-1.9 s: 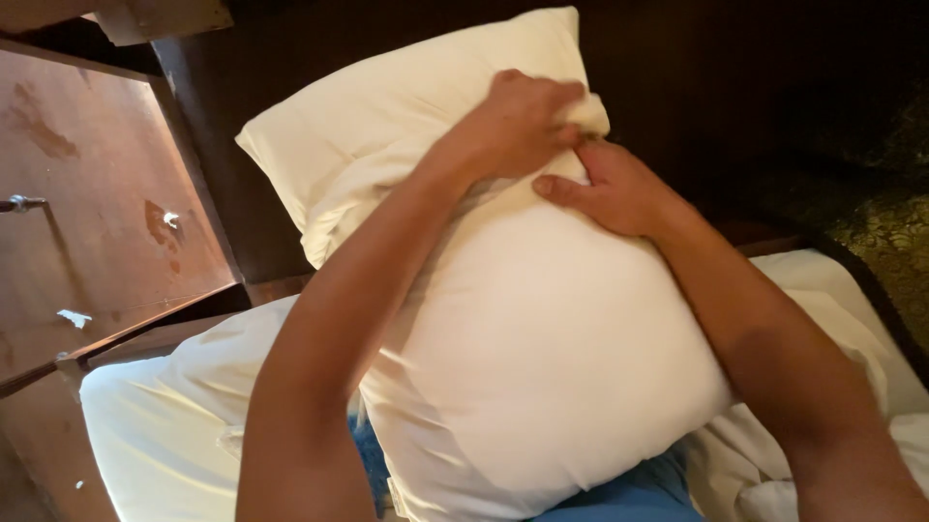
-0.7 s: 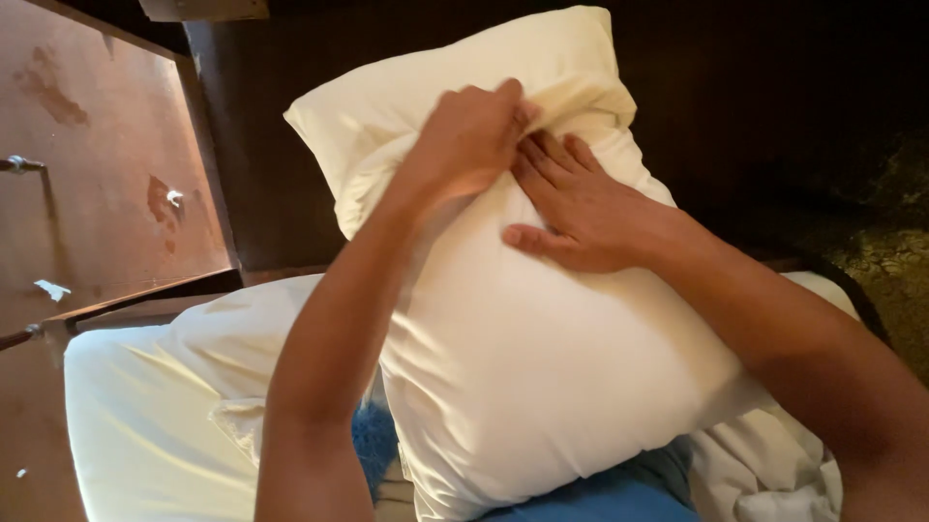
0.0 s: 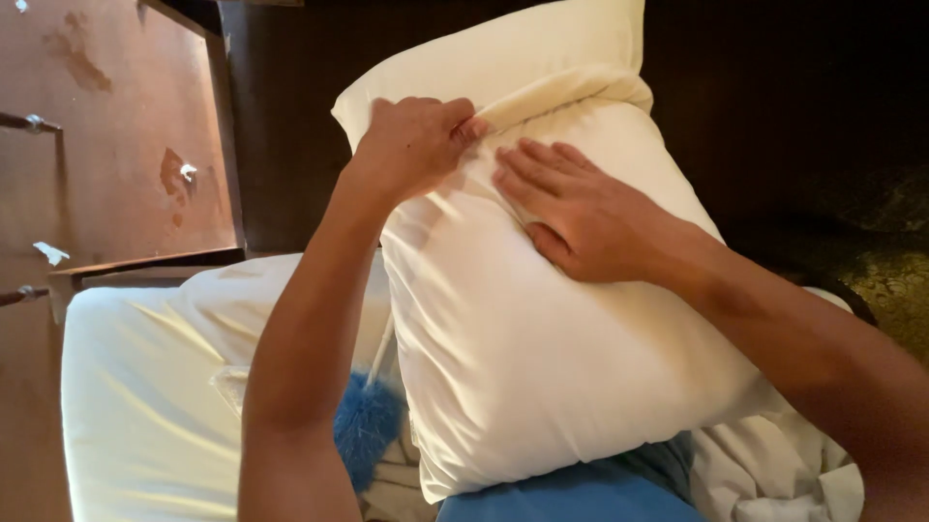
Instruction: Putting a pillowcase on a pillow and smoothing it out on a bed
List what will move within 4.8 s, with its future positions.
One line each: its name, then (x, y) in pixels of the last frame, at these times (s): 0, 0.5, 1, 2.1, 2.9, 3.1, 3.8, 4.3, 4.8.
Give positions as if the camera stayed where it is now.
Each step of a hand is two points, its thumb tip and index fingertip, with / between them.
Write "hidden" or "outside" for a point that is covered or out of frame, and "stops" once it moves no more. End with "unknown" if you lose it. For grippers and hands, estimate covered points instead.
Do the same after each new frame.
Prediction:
white pillow: (537, 254) (524, 252) (514, 250) (512, 233) (515, 229) (514, 235) (514, 239) (521, 249) (523, 259)
cream pillowcase: (493, 73) (475, 96) (460, 91) (431, 113) (431, 110) (427, 100) (444, 106) (451, 95) (455, 104)
left hand: (478, 122)/(459, 137) (525, 148)/(508, 158) (450, 151)/(442, 163) (434, 214)/(433, 232) (413, 231)/(421, 241) (423, 209)/(396, 190) (451, 217)/(477, 193) (493, 149)/(501, 146) (536, 144)/(516, 123)
right hand: (526, 234)/(493, 174) (482, 223)/(492, 176) (454, 279)/(439, 207) (433, 236)/(460, 224) (426, 267)/(444, 225) (425, 277)/(438, 225) (454, 238)/(445, 184) (486, 261)/(502, 159) (491, 242)/(502, 183)

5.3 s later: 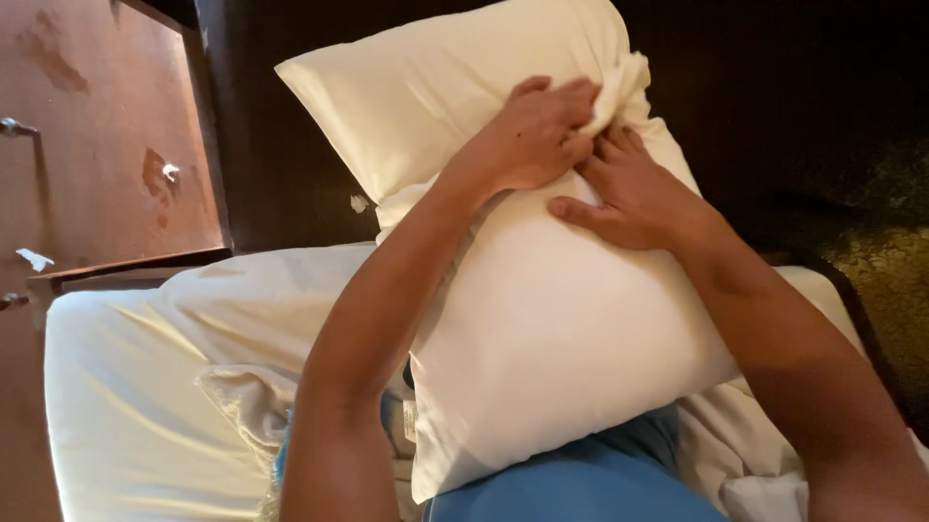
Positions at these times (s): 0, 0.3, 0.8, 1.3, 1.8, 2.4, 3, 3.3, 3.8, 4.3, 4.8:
white pillow: (530, 254) (530, 259) (532, 262) (536, 256) (537, 264) (693, 177) (718, 217) (685, 242) (567, 241) (556, 237) (541, 239)
cream pillowcase: (457, 99) (455, 96) (459, 96) (473, 91) (462, 101) outside outside (601, 30) (491, 56) (473, 72) (454, 69)
left hand: (582, 134)/(582, 141) (596, 140)/(573, 125) (619, 108)/(611, 115) (625, 121)/(612, 114) (609, 126)/(612, 119) (698, 20)/outside (584, 129)/(619, 92) (560, 161)/(564, 132) (426, 183)/(407, 138) (410, 215)/(414, 199) (407, 174)/(407, 157)
right hand: (552, 206)/(553, 144) (535, 203)/(539, 175) (597, 181)/(588, 132) (600, 171)/(606, 157) (634, 193)/(638, 199) (773, 84)/(898, 143) (647, 248)/(636, 244) (559, 292)/(581, 287) (435, 288)/(435, 182) (412, 261)/(422, 208) (423, 280)/(432, 195)

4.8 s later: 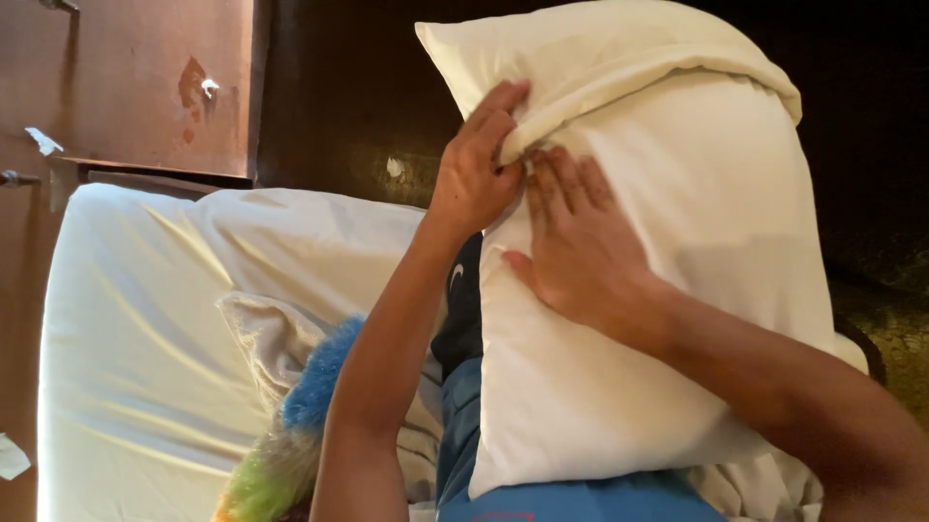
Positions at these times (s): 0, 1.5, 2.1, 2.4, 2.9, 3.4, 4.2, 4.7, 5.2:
white pillow: (636, 239) (628, 256) (608, 259) (619, 260) (608, 266) (610, 265) (617, 272) (618, 262) (617, 258)
cream pillowcase: (598, 58) (596, 85) (587, 93) (585, 91) (595, 98) (576, 106) (599, 111) (630, 96) (620, 101)
left hand: (516, 149)/(522, 132) (615, 161)/(621, 118) (637, 181)/(619, 178) (643, 153)/(638, 146) (673, 190)/(662, 195) (698, 159)/(694, 146) (731, 229)/(711, 191) (734, 187)/(717, 169) (760, 176)/(741, 177)
right hand: (505, 256)/(532, 176) (560, 258)/(582, 189) (581, 239)/(594, 189) (694, 244)/(705, 182) (639, 214)/(630, 169) (712, 221)/(727, 175) (719, 228)/(736, 207) (699, 278)/(715, 270) (730, 254)/(734, 203)

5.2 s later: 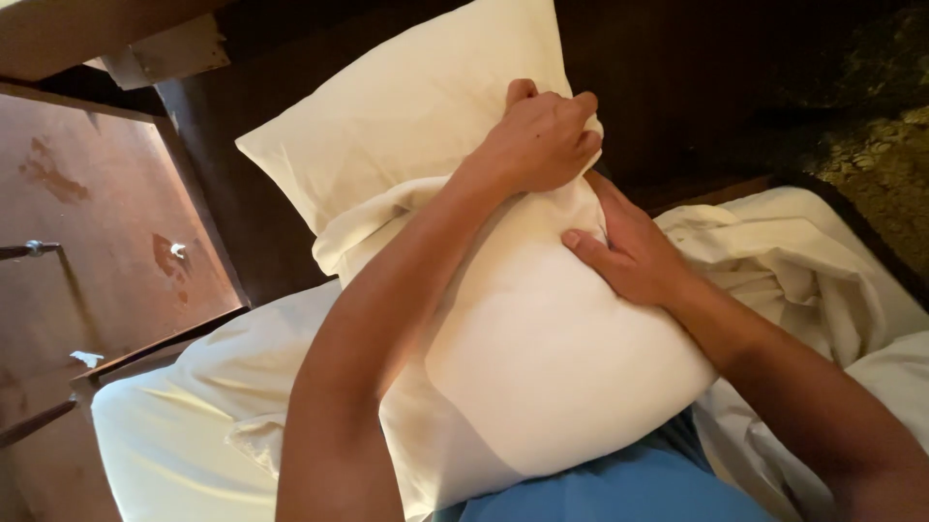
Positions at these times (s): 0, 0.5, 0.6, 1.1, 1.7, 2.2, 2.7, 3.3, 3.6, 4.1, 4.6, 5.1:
white pillow: (486, 268) (482, 267) (490, 264) (492, 267) (495, 266) (488, 271) (483, 271) (474, 275) (464, 275) (463, 266) (453, 270) (451, 269)
cream pillowcase: (421, 123) (429, 122) (430, 119) (437, 120) (434, 119) (424, 135) (419, 140) (411, 146) (405, 148) (393, 173) (387, 169) (376, 175)
left hand: (586, 127)/(572, 134) (581, 174)/(587, 147) (577, 169)/(584, 134) (602, 190)/(610, 156) (506, 168)/(478, 174) (515, 214)/(501, 201) (458, 210)/(437, 213) (427, 241)/(422, 230) (380, 236)/(375, 239) (389, 269)/(406, 272) (349, 271)/(366, 283) (347, 291)/(363, 293)
right hand: (570, 229)/(564, 170) (556, 212)/(551, 194) (577, 222)/(570, 176) (537, 255)/(557, 241) (533, 301)/(514, 211) (507, 257)/(509, 221) (473, 322)/(459, 238) (456, 310)/(439, 237) (438, 370)/(409, 304) (411, 329)/(425, 268) (393, 371)/(371, 308) (391, 364)/(376, 299)

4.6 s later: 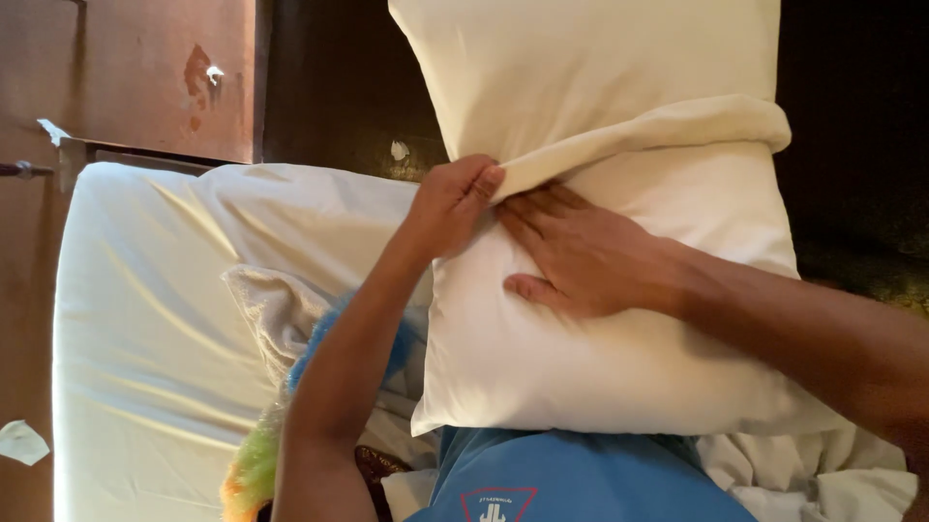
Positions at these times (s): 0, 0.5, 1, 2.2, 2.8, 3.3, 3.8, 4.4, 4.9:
white pillow: (610, 210) (605, 209) (611, 200) (615, 220) (612, 235) (609, 236) (595, 240) (602, 241) (589, 243)
cream pillowcase: (595, 80) (586, 80) (589, 74) (589, 63) (592, 77) (580, 87) (574, 88) (586, 85) (557, 88)
left hand: (498, 168)/(497, 189) (484, 188)/(492, 198) (463, 181)/(476, 195) (589, 143)/(583, 145) (622, 161)/(626, 137) (667, 158)/(710, 129) (699, 163)/(695, 125) (721, 194)/(697, 200) (735, 167)/(727, 146)
right hand: (506, 285)/(495, 216) (498, 279)/(494, 211) (494, 263)/(481, 207) (534, 240)/(563, 165) (622, 282)/(625, 204) (642, 244)/(653, 153) (630, 235)/(654, 219) (675, 222)/(665, 164) (728, 202)/(748, 169)

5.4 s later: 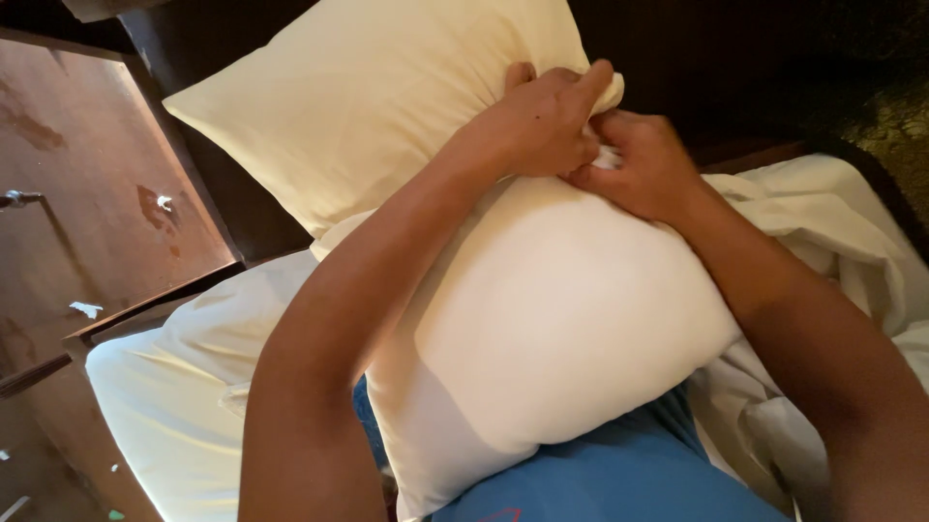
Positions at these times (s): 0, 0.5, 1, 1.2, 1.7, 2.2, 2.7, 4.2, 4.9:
white pillow: (486, 246) (495, 249) (691, 136) (718, 138) (601, 196) (527, 221) (501, 214) (494, 217) (474, 216)
cream pillowcase: (399, 104) (389, 112) (450, 55) (492, 16) (587, 13) (482, 36) (448, 34) (406, 52) (397, 70)
left hand: (582, 144)/(596, 105) (588, 114)/(600, 93) unknown
right hand: (568, 168)/(579, 149) (670, 292)/(659, 242) (731, 264)/(810, 197) (662, 327)/(703, 351) (440, 399)/(464, 414) (422, 336)/(403, 239) (374, 339)/(354, 257) (405, 267)/(410, 199) (427, 239)/(442, 157)

